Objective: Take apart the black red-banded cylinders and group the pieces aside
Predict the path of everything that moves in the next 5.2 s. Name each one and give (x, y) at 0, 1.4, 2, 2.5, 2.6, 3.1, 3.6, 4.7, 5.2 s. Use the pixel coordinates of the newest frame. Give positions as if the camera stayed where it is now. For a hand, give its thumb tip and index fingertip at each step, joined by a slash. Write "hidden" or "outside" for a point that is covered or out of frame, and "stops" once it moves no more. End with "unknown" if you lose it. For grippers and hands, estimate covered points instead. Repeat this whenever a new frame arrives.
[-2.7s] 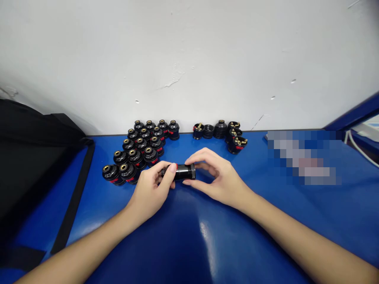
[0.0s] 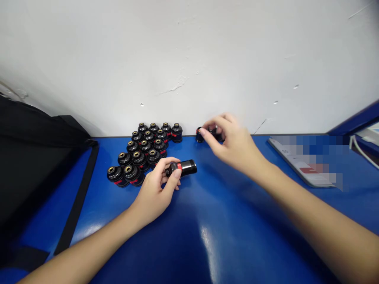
black red-banded cylinder body: (187, 167) (190, 175) (191, 175) (191, 175) (191, 176) (192, 175) (199, 183) (193, 190) (194, 189)
black domed cap with brass tip: (171, 170) (174, 175) (174, 175) (174, 175) (174, 176) (175, 174) (187, 182) (179, 189) (179, 189)
left hand: (181, 169)/(180, 164) (183, 174)/(179, 175) (183, 174)/(177, 178) (184, 174)/(177, 178) (184, 173)/(177, 178) (182, 179)/(183, 170) (194, 193)/(189, 177) (189, 179)/(184, 191) (189, 179)/(184, 192)
right hand: (202, 131)/(202, 131) (186, 176)/(183, 178) (186, 176)/(183, 179) (186, 178)/(184, 179) (186, 178)/(184, 179) (185, 177)/(187, 177) (197, 164)/(207, 180) (198, 170)/(204, 186) (199, 169)/(204, 186)

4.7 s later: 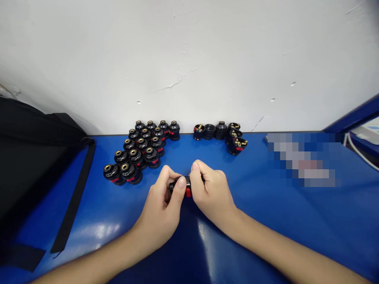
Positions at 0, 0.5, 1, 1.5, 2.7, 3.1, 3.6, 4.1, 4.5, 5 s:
black red-banded cylinder body: (189, 187) (190, 187) (190, 187) (189, 187) (191, 183) (188, 174) (188, 166) (185, 170) (196, 155) (201, 151)
black domed cap with brass tip: (175, 186) (175, 186) (175, 186) (181, 189) (183, 182) (175, 175) (172, 166) (169, 166) (167, 162) (171, 166)
left hand: (185, 176)/(180, 188) (185, 176)/(180, 189) (187, 177)/(181, 191) (187, 169)/(174, 190) (186, 173)/(179, 188) (179, 163)/(174, 181) (178, 169)/(178, 160) (178, 166)/(177, 165) (175, 164)/(173, 157) (180, 170)/(175, 159)
right hand: (195, 168)/(200, 183) (195, 167)/(200, 183) (195, 168)/(199, 185) (194, 174)/(194, 191) (197, 167)/(194, 181) (183, 176)/(185, 169) (183, 171)/(182, 163) (191, 174)/(196, 184) (195, 161)/(201, 149) (202, 154)/(202, 148)

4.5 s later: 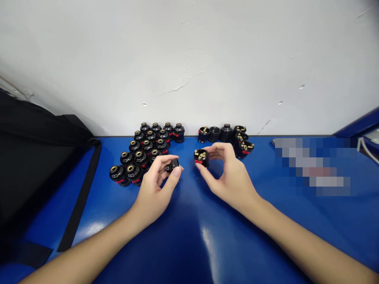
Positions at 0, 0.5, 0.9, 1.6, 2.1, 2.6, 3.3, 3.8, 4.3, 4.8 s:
black red-banded cylinder body: (201, 158) (207, 154) (204, 150) (203, 143) stops
black domed cap with brass tip: (173, 165) (177, 168) (181, 169) (184, 174) (189, 171) (230, 122) (225, 129) stops
black red-banded cylinder with cap: (179, 132) (179, 132) (179, 132) (179, 132) (179, 132) (179, 132) (179, 132) (178, 133) (189, 156) (193, 166)
black threaded ring: (179, 140) (179, 140) (179, 140) (179, 140) (179, 140) (179, 140) (179, 140) (179, 140) (189, 163) (193, 173)
left hand: (180, 167)/(178, 159) (185, 173)/(180, 161) (187, 176)/(185, 161) (187, 182)/(182, 162) (188, 181)/(182, 159) (185, 178)/(185, 164) (184, 178)/(185, 167) (182, 178)/(187, 167) (182, 178)/(186, 166) (178, 179)/(187, 165)
right hand: (200, 164)/(207, 152) (208, 157)/(207, 151) (208, 158)/(204, 155) (193, 179)/(182, 173) (196, 171)/(187, 167) (234, 117)/(227, 115) (226, 122)/(219, 123) (190, 134)/(174, 128) (191, 153)/(184, 154) (192, 174)/(184, 156)

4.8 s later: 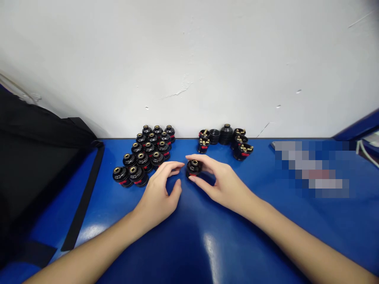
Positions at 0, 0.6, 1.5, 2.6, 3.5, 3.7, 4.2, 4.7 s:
black red-banded cylinder with cap: (194, 168) (191, 169) (188, 171) (189, 179) (186, 177) (186, 177) (188, 178) (185, 174)
black threaded ring: (194, 174) (192, 176) (200, 170) (199, 179) (197, 178) (197, 178) (199, 180) (197, 175)
left hand: (179, 180)/(188, 167) (179, 181)/(186, 164) (185, 178)/(184, 165) (188, 183)/(190, 178) (186, 181)/(188, 177) (187, 180)/(188, 178) (189, 182)/(190, 178) (187, 178)/(187, 174)
right hand: (193, 175)/(185, 158) (190, 178)/(188, 168) (196, 182)/(195, 167) (194, 190)/(195, 181) (193, 189)/(192, 178) (192, 188)/(192, 179) (195, 190)/(195, 174) (193, 189)/(190, 168)

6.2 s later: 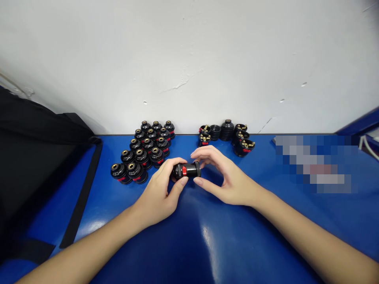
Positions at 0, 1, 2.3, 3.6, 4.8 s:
left hand: (187, 177)/(189, 165) (186, 176)/(189, 165) (185, 175)/(186, 164) (185, 175)/(188, 163) (182, 170)/(185, 165)

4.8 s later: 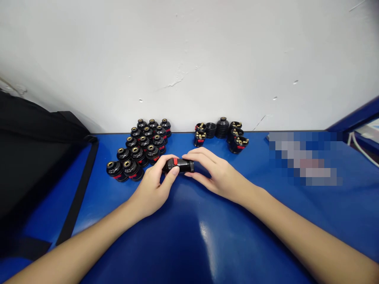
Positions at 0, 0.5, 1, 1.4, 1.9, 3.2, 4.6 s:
black threaded ring: (192, 166) (191, 162) (193, 163) (199, 163) (204, 165) (216, 128) (211, 124)
left hand: (177, 167)/(180, 162) (177, 166)/(179, 161) (180, 171)/(181, 158) (178, 167)/(179, 160) (177, 165)/(177, 158) (177, 167)/(178, 159) (183, 173)/(183, 160)
right hand: (189, 173)/(180, 159) (189, 171)/(183, 158) (191, 166)/(187, 158) (195, 166)/(189, 158) (192, 161)/(196, 158) (216, 125)/(213, 130) (186, 162)/(189, 168)

